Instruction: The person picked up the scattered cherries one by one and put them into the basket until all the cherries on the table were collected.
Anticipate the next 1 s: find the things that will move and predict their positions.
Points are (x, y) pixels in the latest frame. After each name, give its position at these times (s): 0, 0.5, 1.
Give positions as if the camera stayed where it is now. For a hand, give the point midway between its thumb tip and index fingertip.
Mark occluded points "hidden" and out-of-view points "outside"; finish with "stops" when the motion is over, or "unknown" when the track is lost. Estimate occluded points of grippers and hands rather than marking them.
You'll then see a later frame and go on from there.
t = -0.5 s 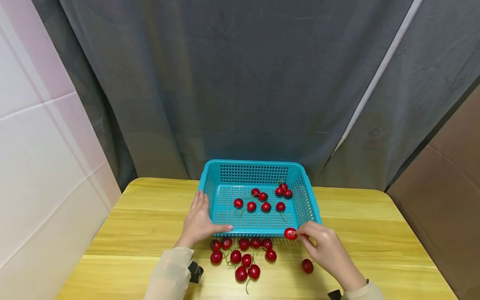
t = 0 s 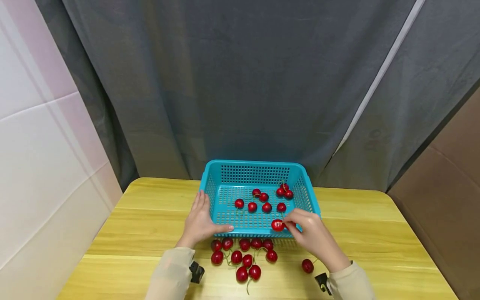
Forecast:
pair of red cherries: (280, 225) (263, 215) hidden
right hand: (273, 223) (255, 211) unknown

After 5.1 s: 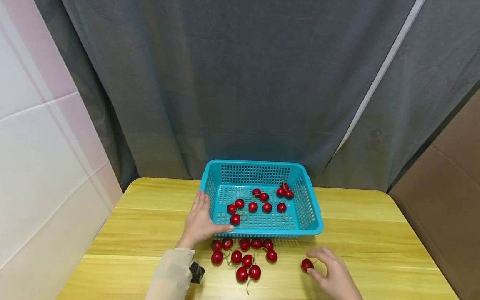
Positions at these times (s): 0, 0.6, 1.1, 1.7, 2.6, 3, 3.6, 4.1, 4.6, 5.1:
red cherry: (307, 266) (307, 266) (307, 266) (307, 266) (309, 257) (307, 242) (298, 207) (288, 194) (281, 190) hidden
right hand: (295, 261) (294, 268) (292, 266) (293, 266) (295, 258) (293, 243) (284, 211) (275, 197) (270, 192) unknown

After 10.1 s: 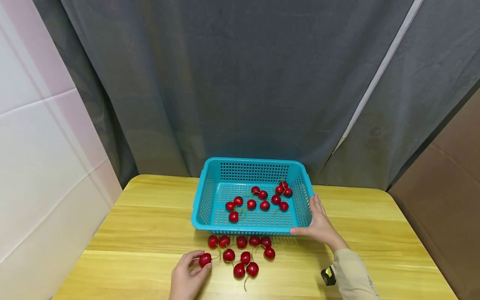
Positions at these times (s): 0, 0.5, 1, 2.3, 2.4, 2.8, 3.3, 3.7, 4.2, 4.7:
red cherry: (205, 260) (199, 265) (188, 267) (213, 205) (215, 199) (220, 181) (223, 170) (223, 171) (225, 177) (245, 189)
left hand: (199, 257) (194, 261) (183, 263) (205, 203) (207, 197) (212, 179) (215, 169) (214, 172) (215, 178) (215, 180)

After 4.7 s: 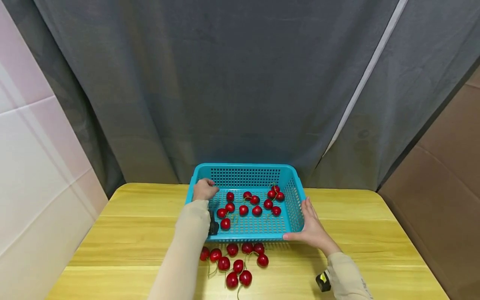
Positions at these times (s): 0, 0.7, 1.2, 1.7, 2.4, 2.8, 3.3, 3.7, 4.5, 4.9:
left hand: (206, 186) (218, 181) (221, 191) (222, 217) (224, 256) (226, 273) (227, 277) (227, 278) (226, 274) (222, 270)

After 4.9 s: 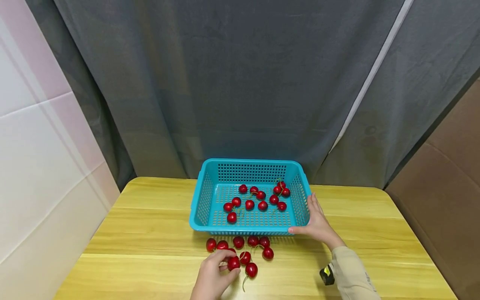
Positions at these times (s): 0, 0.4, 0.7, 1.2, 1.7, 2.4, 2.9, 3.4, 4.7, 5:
red cherry: (233, 263) (227, 246) (217, 226) (216, 202) (218, 186) (224, 174) (225, 174) (227, 175) hidden (220, 204)
left hand: (228, 261) (221, 243) (213, 226) (211, 202) (214, 185) (216, 174) (217, 174) (220, 178) (223, 180) (225, 180)

